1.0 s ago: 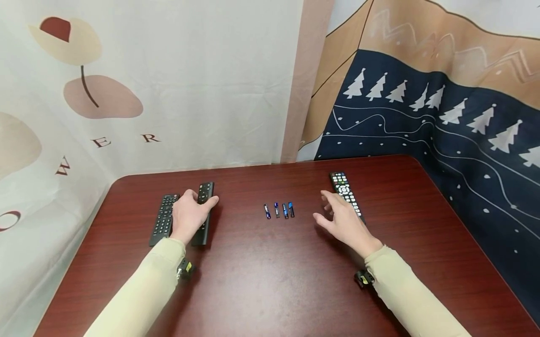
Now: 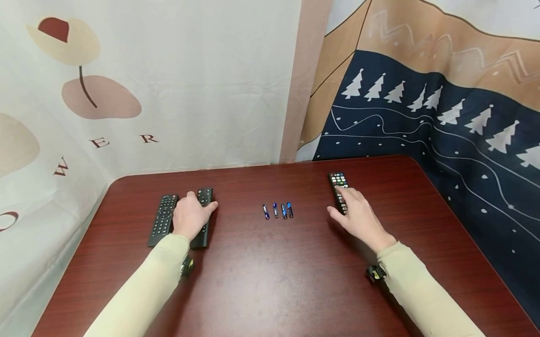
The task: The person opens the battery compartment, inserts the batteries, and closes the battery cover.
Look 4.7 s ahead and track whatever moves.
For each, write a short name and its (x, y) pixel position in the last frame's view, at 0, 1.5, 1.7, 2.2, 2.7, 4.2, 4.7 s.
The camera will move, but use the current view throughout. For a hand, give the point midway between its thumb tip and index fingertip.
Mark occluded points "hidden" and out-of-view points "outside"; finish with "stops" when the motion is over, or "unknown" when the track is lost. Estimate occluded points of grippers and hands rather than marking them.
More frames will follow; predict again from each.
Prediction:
black remote with white buttons: (344, 199) (343, 200) (343, 199) (343, 199) (342, 199) (327, 200) (320, 201)
left hand: (196, 201) (195, 202) (194, 201) (196, 198) (200, 198) (218, 203) (229, 204)
right hand: (326, 198) (336, 193) (337, 194) (337, 195) (337, 199) (322, 196) (314, 198)

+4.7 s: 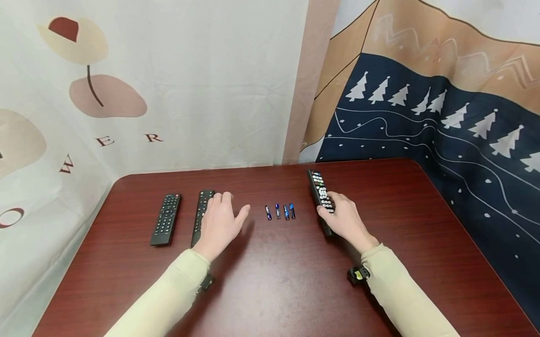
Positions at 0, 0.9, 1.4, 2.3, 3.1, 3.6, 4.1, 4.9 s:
black remote with white buttons: (322, 202) (311, 205) (305, 206) stops
left hand: (232, 204) (254, 212) (269, 216) (291, 221) (303, 228) (306, 230) (306, 230) (305, 226)
right hand: (317, 199) (306, 203) (299, 203) (295, 204) (296, 200) (297, 197) stops

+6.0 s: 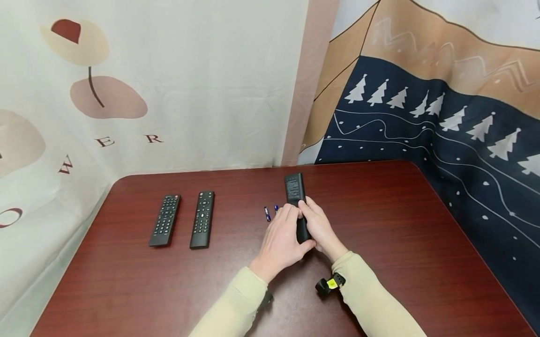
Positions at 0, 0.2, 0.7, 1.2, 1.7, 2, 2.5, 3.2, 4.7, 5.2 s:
black remote with white buttons: (298, 208) (298, 208) (299, 209) (299, 209) (299, 210) (300, 210) (303, 209) (308, 207) (314, 205) (315, 206)
black battery cover: (301, 227) (301, 228) (297, 226) (294, 225) (288, 222) (283, 220) (274, 217) (264, 215) (255, 215) (255, 214)
left hand: (300, 230) (300, 231) (297, 225) (292, 221) (285, 217) (280, 215) (270, 214) (259, 213) (246, 214) (249, 213)
right hand: (288, 200) (288, 201) (290, 198) (290, 196) (290, 197) (291, 197) (295, 196) (300, 192) (309, 190) (310, 190)

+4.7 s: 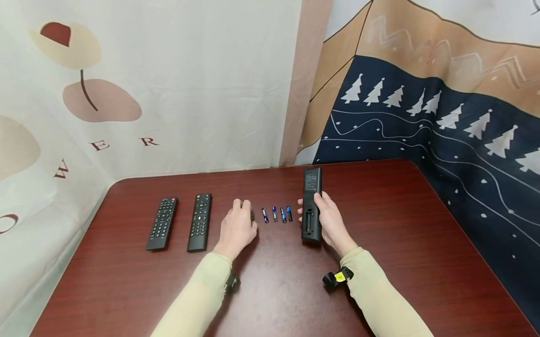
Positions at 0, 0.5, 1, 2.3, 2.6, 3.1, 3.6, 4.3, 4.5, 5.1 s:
blue and silver battery: (265, 215) (265, 215) (265, 215) (264, 216) (264, 216) (264, 217) (267, 217) (276, 217) (280, 218) (285, 220)
left hand: (244, 216) (246, 215) (255, 214) (260, 218) (259, 218) (259, 219) (261, 221) (270, 219) (274, 220) (280, 222)

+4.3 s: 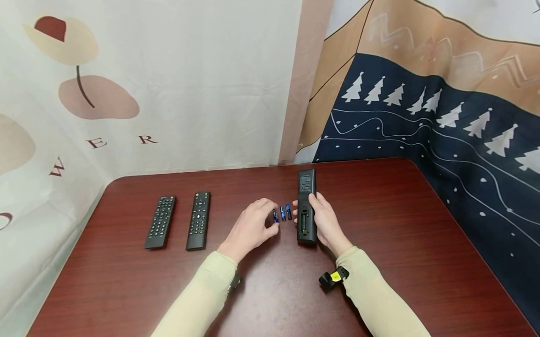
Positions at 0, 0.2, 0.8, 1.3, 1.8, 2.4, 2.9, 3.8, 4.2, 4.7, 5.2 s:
blue and silver battery: (276, 216) (280, 216) (285, 219) (290, 221) (296, 224) (299, 227) (302, 228) (303, 226) stops
left hand: (270, 218) (274, 218) (280, 221) (286, 222) (291, 223) (295, 228) (297, 229) (298, 228) (298, 227) (297, 227) (295, 230)

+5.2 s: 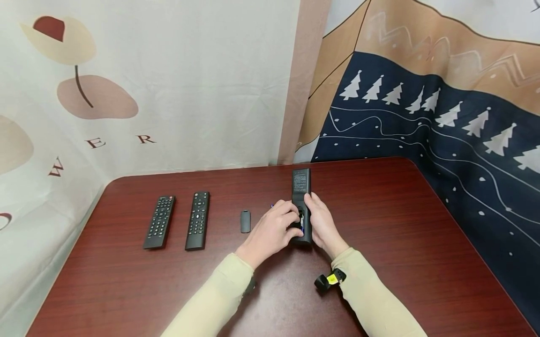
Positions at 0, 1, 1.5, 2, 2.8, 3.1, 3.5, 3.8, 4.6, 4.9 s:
left hand: (293, 230) (292, 231) (291, 230) (290, 228) (279, 224) (274, 221) (269, 219) stops

